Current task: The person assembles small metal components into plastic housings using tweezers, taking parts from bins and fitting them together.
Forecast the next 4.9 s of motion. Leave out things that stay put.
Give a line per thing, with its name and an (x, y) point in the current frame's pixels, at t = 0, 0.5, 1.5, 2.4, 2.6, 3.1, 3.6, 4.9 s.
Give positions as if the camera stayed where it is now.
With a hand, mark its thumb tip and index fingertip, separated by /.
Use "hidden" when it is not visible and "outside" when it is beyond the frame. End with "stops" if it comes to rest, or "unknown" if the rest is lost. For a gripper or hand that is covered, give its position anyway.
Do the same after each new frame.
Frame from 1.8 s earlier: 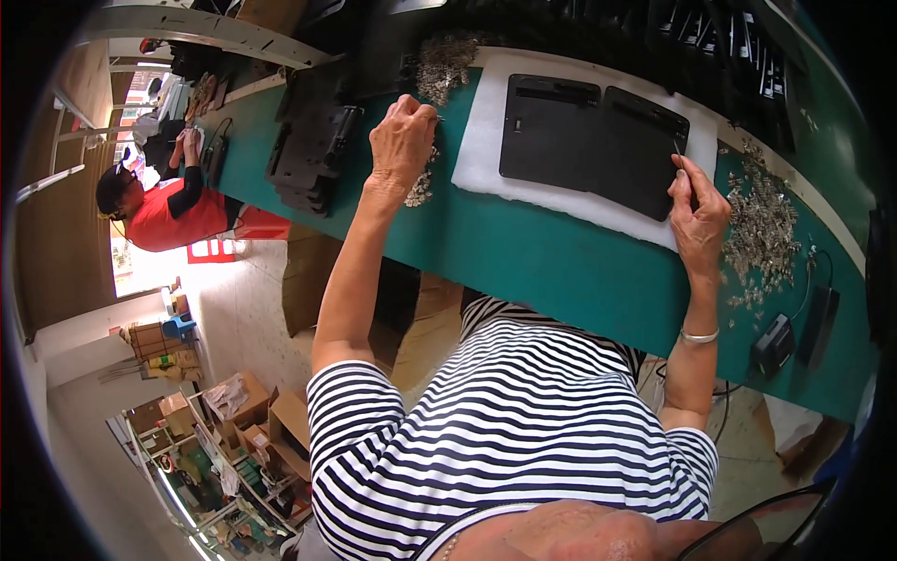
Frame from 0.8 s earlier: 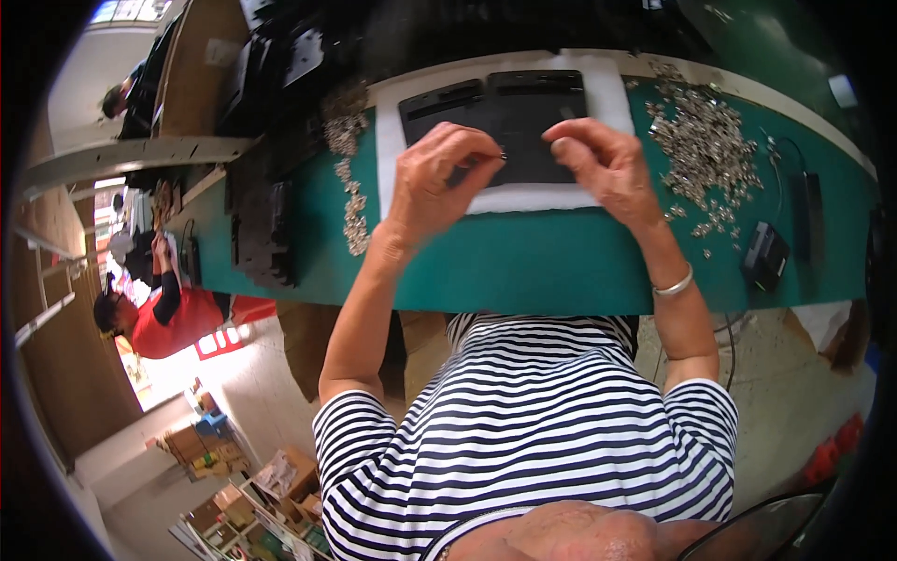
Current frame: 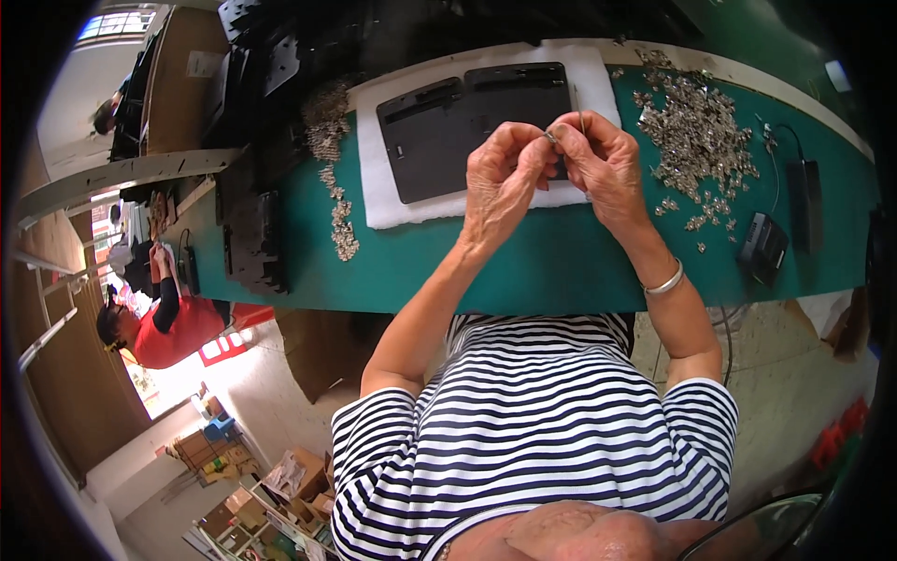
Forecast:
thin metal tweezers: (582, 125) (588, 109) (565, 113) (575, 95) (560, 88) (545, 80) (542, 80) (553, 79)
small metal clip: (549, 136) (411, 114) hidden hidden hidden hidden hidden hidden
left hand: (544, 143)/(549, 144) (404, 115)/(408, 121) (415, 99)/(406, 106) (430, 118)/(419, 97) (491, 107)/(480, 77) (511, 84)/(508, 62) (511, 82)/(509, 61) (464, 93)/(445, 61)
right hand: (558, 130)/(552, 136) (572, 115)/(580, 113) (559, 124)/(569, 122) (582, 104)/(578, 94) (574, 99)/(567, 85) (560, 87)/(553, 79) (558, 85)/(558, 83) (568, 87)/(565, 78)

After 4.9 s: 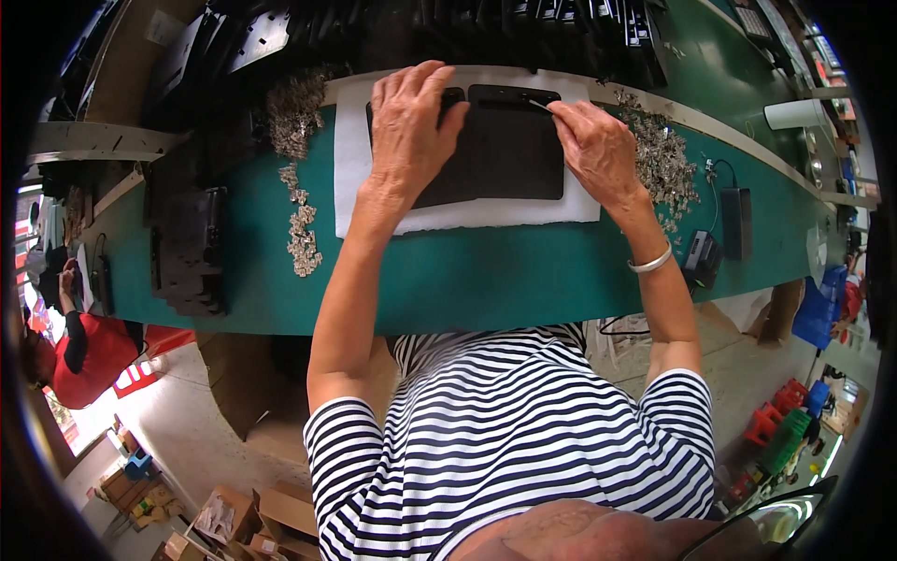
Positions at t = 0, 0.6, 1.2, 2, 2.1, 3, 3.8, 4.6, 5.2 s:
thin metal tweezers: (544, 107) (527, 103) (526, 103) (550, 77) (570, 86) (435, 105) stops
left hand: (459, 105)/(450, 69) (496, 114)/(491, 85) (498, 115)/(491, 86) (492, 113)/(489, 82) (466, 109)/(466, 75) (404, 118)/(394, 92) (410, 110)/(400, 94) (414, 101)/(403, 95) (413, 103)/(403, 98)
right hand: (557, 117)/(555, 107) (541, 107)/(538, 100) (545, 105)/(547, 108) (566, 89)/(568, 91) (583, 94)/(580, 92) (459, 106)/(459, 107) (463, 113)/(461, 111) (453, 99)/(460, 101) (455, 101)/(457, 104)

